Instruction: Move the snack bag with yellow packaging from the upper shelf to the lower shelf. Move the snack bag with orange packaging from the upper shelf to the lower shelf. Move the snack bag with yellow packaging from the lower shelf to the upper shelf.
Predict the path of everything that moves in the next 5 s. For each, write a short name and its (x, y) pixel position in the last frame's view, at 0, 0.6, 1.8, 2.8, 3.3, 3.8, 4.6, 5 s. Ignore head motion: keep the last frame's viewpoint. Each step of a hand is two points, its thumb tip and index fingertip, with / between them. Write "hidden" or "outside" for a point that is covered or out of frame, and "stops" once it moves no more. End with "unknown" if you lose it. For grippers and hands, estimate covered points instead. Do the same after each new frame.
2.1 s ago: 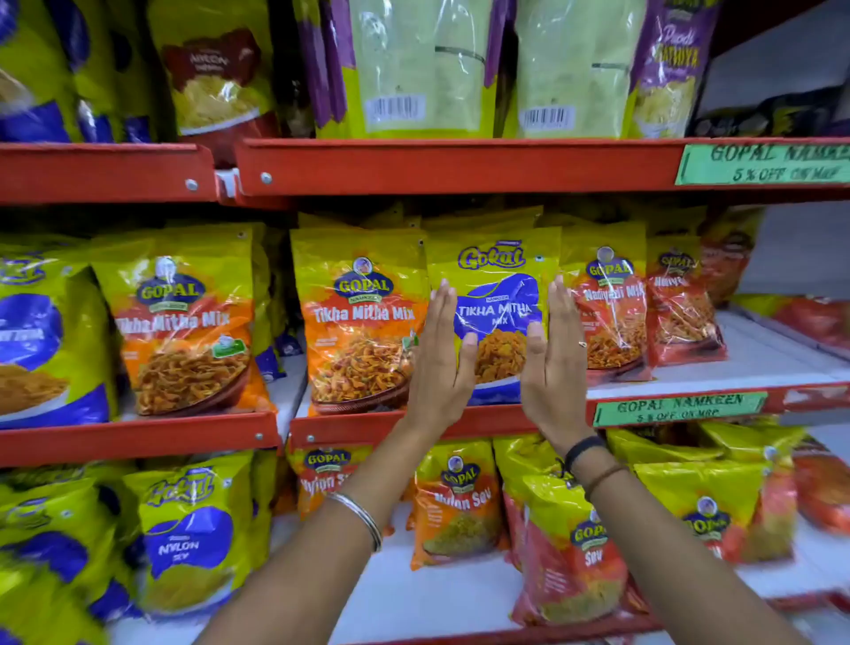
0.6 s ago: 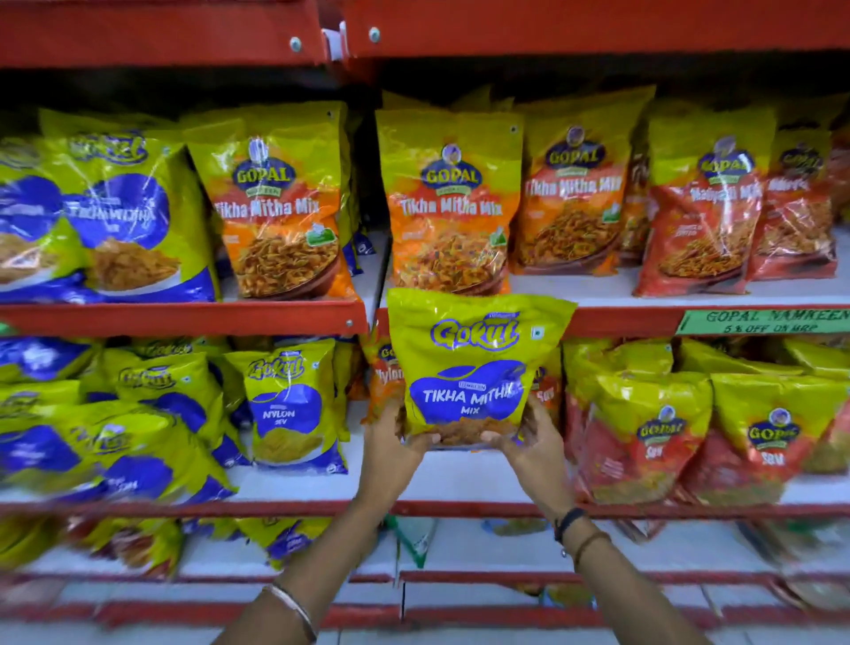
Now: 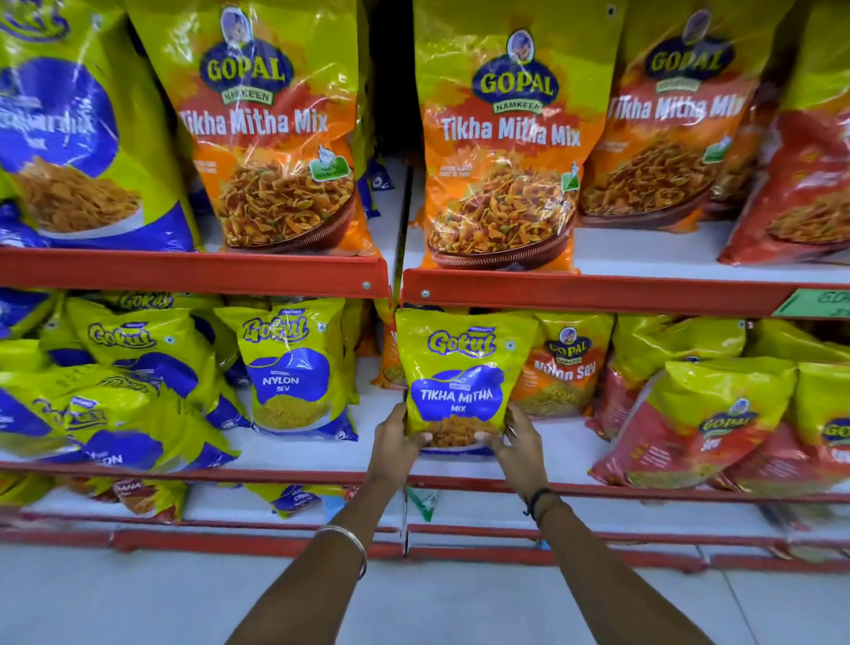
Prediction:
yellow and blue Gokul Tikha Mitha Mix bag: (458, 380) (453, 385) (453, 385) (453, 385) (453, 385) (453, 385) (454, 382) (431, 397)
orange and yellow Gopal Tikha Mitha Mix bag: (262, 122) (262, 122) (400, 190) (660, 198) (722, 139) (693, 147) stops
left hand: (427, 439)/(422, 413) (320, 305)/(311, 277) (347, 296)/(317, 242) (597, 303)/(569, 238) (675, 219)/(640, 171) (585, 274)/(584, 236) (433, 422)/(422, 401) (397, 455)/(390, 425)
right hand: (476, 436)/(490, 403) (443, 312)/(448, 296) (449, 313)/(457, 274) (684, 328)/(704, 288) (751, 236)/(774, 200) (722, 286)/(730, 266) (475, 426)/(478, 399) (465, 454)/(474, 414)

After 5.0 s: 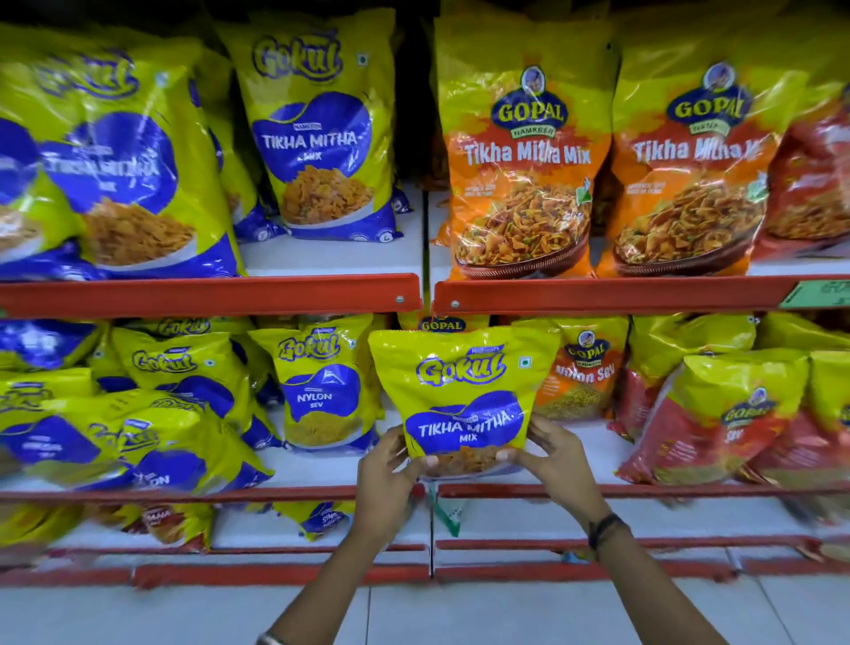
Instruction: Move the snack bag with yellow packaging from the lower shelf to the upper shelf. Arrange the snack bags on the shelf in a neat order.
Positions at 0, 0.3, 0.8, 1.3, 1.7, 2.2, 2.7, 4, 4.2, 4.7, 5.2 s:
yellow and blue Gokul Tikha Mitha Mix bag: (464, 403) (421, 351) (381, 302) (313, 157) (321, 168) (326, 172) (305, 153) (324, 164) stops
orange and yellow Gopal Tikha Mitha Mix bag: (700, 154) (700, 154) (700, 154) (700, 154) (700, 154) (700, 154) (700, 154) (700, 154) (690, 163) (686, 166) (678, 169)
left hand: (435, 459)/(426, 431) (385, 411)/(375, 383) (337, 355)/(320, 326) (276, 227)/(246, 187) (239, 121)/(252, 133) (245, 86)/(233, 88) (299, 192)/(267, 127) (625, 145)/(621, 107) (625, 98)/(605, 103) (635, 70)/(617, 83) (592, 101)/(596, 81)
right hand: (500, 456)/(504, 418) (464, 417)/(474, 370) (427, 367)/(437, 323) (357, 232)/(375, 183) (376, 145)/(391, 141) (388, 84)/(403, 125) (328, 196)/(339, 135) (759, 137)/(758, 105) (814, 93)/(801, 102) (800, 92)/(775, 127) (809, 91)/(782, 114)

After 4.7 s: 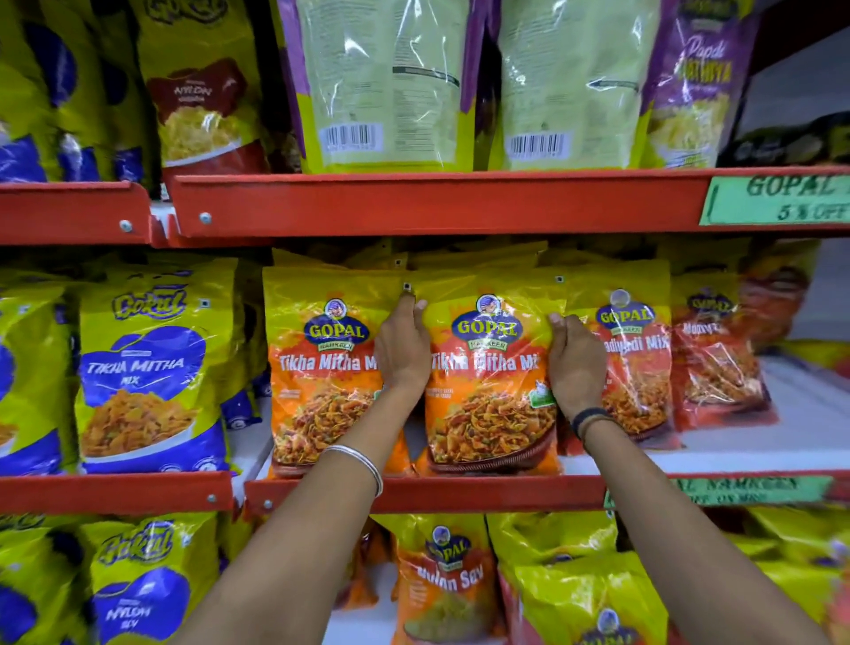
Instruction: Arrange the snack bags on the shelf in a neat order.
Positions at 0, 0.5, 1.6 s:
left hand: (417, 301)/(415, 307) (396, 319)/(404, 303) (529, 272)/(518, 265)
right hand: (558, 316)/(554, 339) (567, 315)/(563, 327) (503, 415)/(519, 406)

